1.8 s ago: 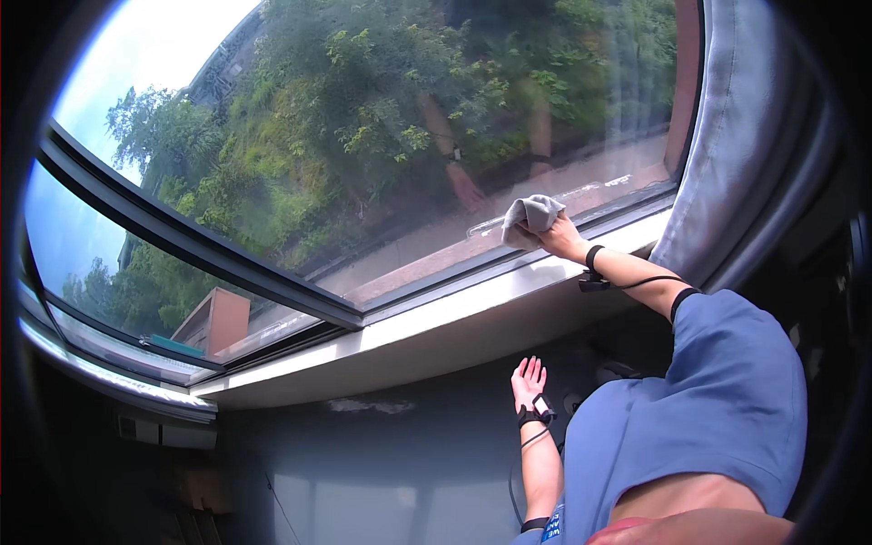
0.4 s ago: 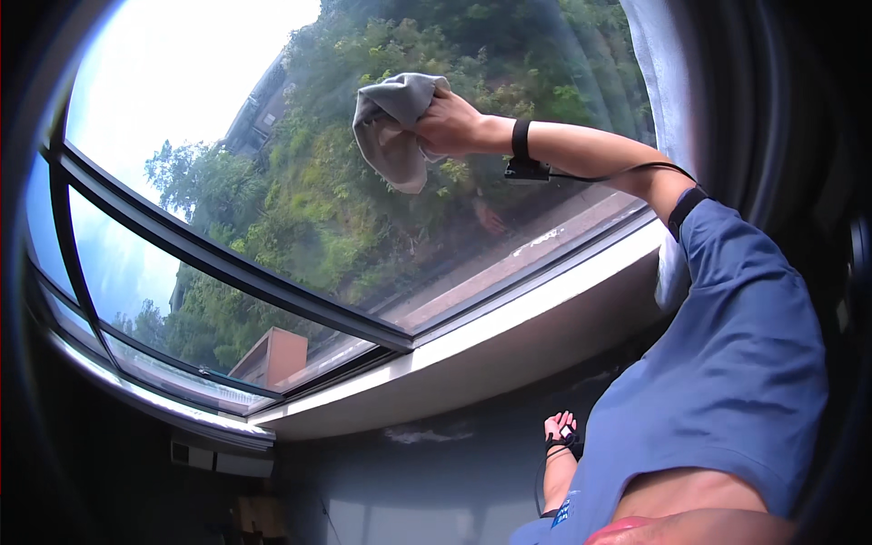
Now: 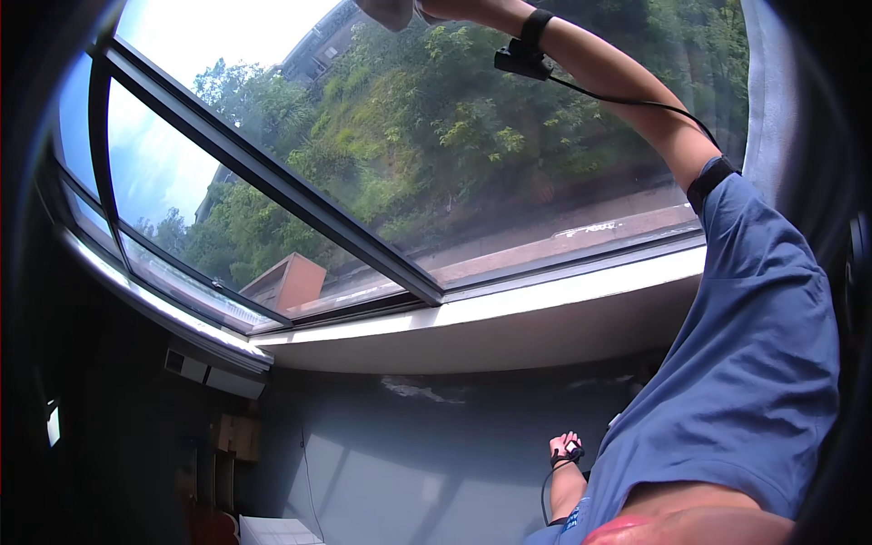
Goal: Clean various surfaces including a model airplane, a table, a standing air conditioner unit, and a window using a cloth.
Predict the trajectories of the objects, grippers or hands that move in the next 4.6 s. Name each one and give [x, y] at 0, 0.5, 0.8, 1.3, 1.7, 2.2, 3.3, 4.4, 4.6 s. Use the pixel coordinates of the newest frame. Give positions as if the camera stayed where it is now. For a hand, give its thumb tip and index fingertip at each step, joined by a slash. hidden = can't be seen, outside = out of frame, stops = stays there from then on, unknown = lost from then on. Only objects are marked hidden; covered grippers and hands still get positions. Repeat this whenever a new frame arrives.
grey cleaning cloth: [390, 11] [480, 221] [385, 61] [295, 143] [427, 245] [399, 72] [427, 214] [468, 262] [510, 249]
left hand: [560, 434]/[564, 430] [493, 410]/[500, 403] [495, 427]/[501, 419] [494, 386]/[492, 390] [411, 274]/[387, 278] [399, 251]/[379, 260] [411, 254]/[386, 257] [398, 265]/[374, 268] [397, 263]/[372, 265]
right hand: outside [503, 226]/[497, 223] [416, 68]/[386, 56] [315, 110]/[291, 102] [441, 250]/[429, 247] [403, 60]/[390, 44] [431, 230]/[418, 213] [479, 245]/[467, 251] [515, 230]/[507, 236]

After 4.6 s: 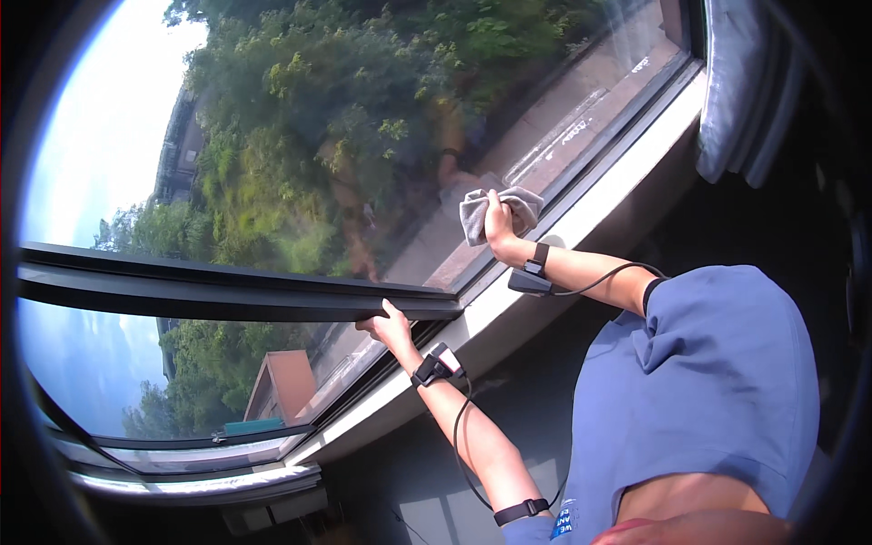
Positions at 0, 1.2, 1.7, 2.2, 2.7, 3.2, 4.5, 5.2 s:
grey cleaning cloth: [497, 213] [453, 260] [448, 102] [158, 213] hidden hidden [362, 226] [381, 275]
left hand: [385, 301]/[360, 320] [386, 297]/[363, 316] [388, 296]/[367, 313] [391, 293]/[367, 312] [382, 297]/[358, 313] [392, 289]/[368, 311] [423, 317]/[397, 331] [461, 427]/[455, 432]
right hand: [493, 188]/[484, 201] [485, 263]/[479, 260] [455, 123]/[411, 102] [182, 234]/[126, 240] unknown

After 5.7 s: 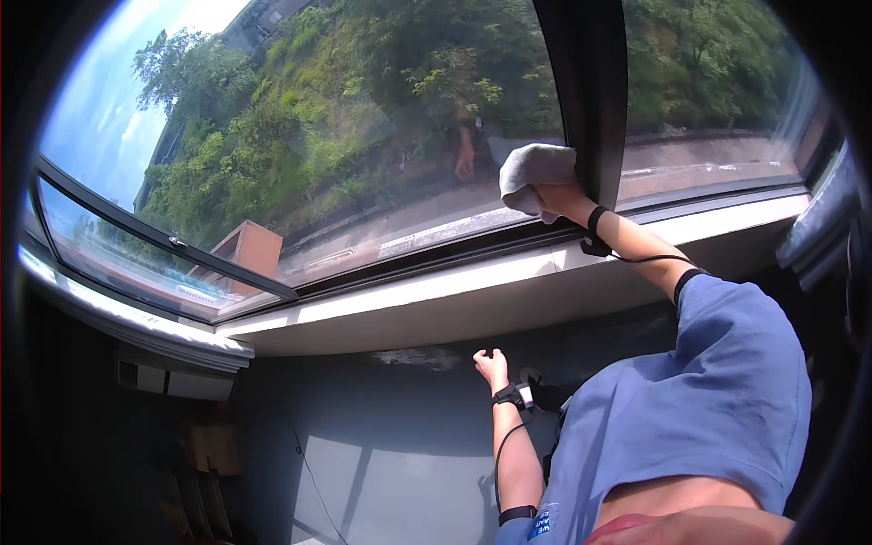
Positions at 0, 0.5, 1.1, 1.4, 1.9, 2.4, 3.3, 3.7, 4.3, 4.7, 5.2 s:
grey cleaning cloth: [535, 177] [565, 204] [490, 217] [541, 214] [385, 257] [543, 217] [261, 221] [211, 220] [310, 266] [343, 237] [448, 211]
left hand: [497, 348]/[485, 350] [423, 355]/[414, 356] [346, 299]/[329, 301] [303, 286]/[278, 298] [288, 288]/[272, 285] [292, 282]/[278, 286] stops
right hand: [539, 191]/[529, 171] [536, 209]/[537, 207] [474, 214]/[476, 216] [520, 201]/[521, 203] [374, 254]/[379, 251] [541, 198]/[560, 205] [265, 231]/[249, 226] [220, 233]/[208, 225] [316, 274]/[308, 270] [352, 240]/[343, 238] [433, 199]/[453, 191]

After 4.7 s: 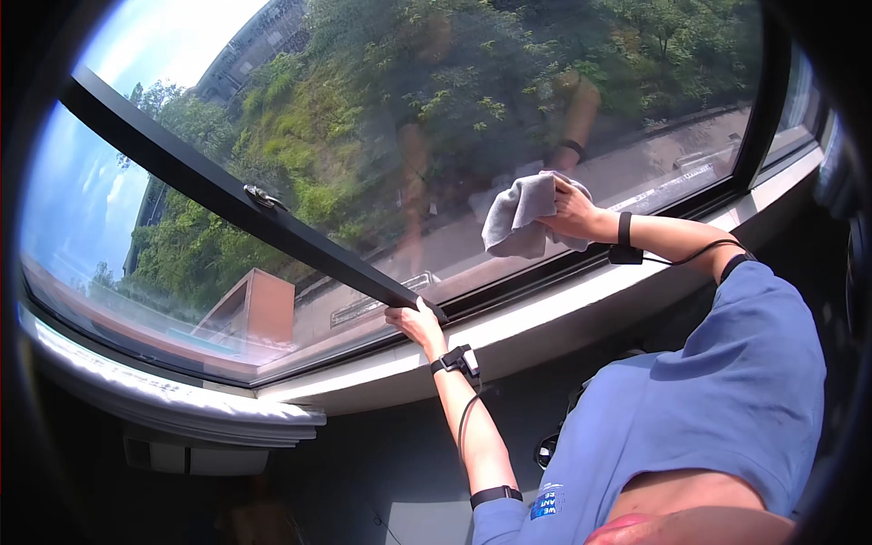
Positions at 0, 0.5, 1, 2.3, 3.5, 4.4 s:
grey cleaning cloth: [527, 214] [634, 178] [574, 203] [569, 147] [493, 90] [573, 12]
left hand: [420, 298]/[392, 307] [419, 303]/[392, 311] [414, 304]/[386, 311] [412, 300]/[379, 306] [406, 309]/[370, 311] [419, 300]/[390, 305]
right hand: [542, 216]/[529, 214] [624, 165]/[629, 160] [559, 216]/[565, 189] [560, 172]/[560, 140] [494, 121]/[479, 77] unknown

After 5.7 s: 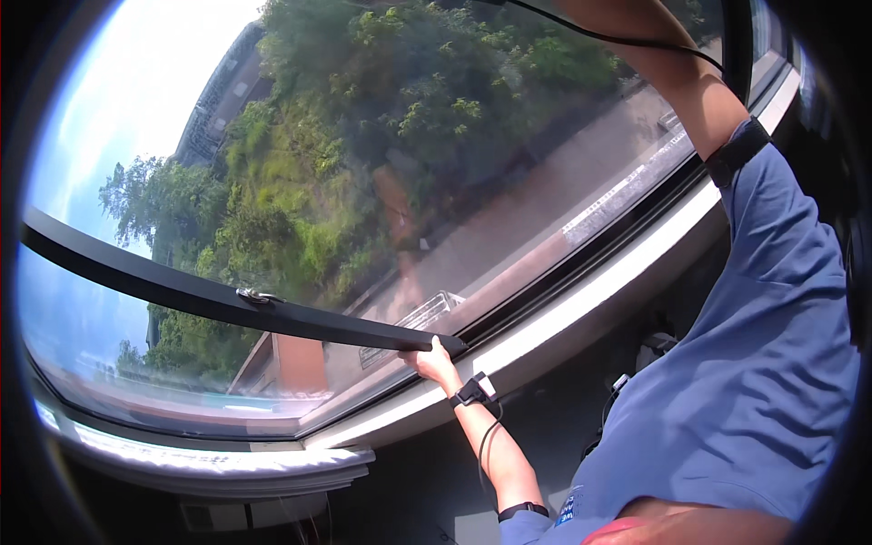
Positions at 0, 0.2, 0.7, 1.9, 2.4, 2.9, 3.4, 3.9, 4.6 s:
grey cleaning cloth: [244, 31] [216, 42] [402, 281] [215, 203] [405, 299] [210, 193] [155, 175] [265, 136] outside
left hand: [440, 333]/[401, 345] [444, 324]/[405, 334] [438, 331]/[398, 342] [440, 327]/[407, 340] [435, 326]/[406, 337] [437, 325]/[404, 337] [438, 330]/[408, 341] [427, 339]/[406, 354] [516, 290]/[480, 296]

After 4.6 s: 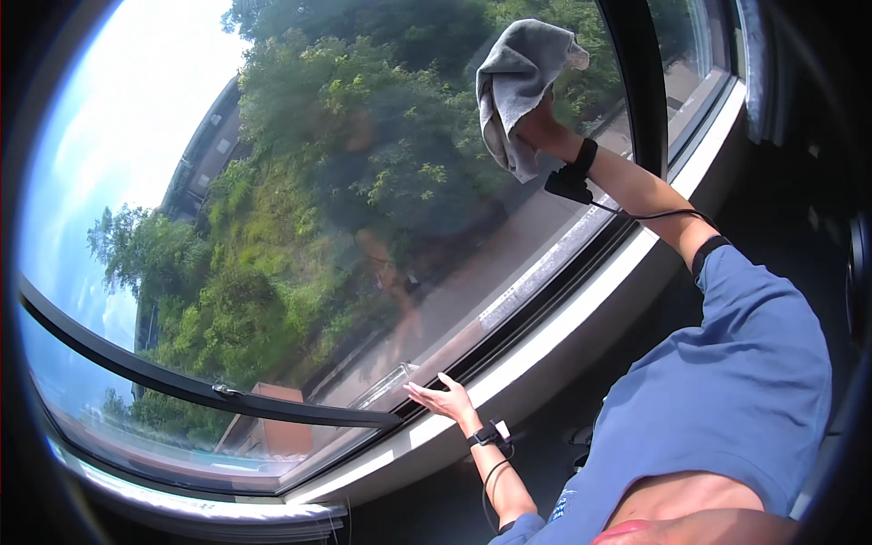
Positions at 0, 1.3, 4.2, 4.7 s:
grey cleaning cloth: [522, 89] [277, 117] [400, 402] [387, 418]
left hand: [440, 377]/[407, 385] [445, 292]/[402, 303] [324, 496]/[303, 495] [307, 498]/[291, 499]
right hand: [494, 107]/[500, 70] [246, 109]/[215, 74] [397, 417]/[396, 405] [370, 428]/[381, 409]

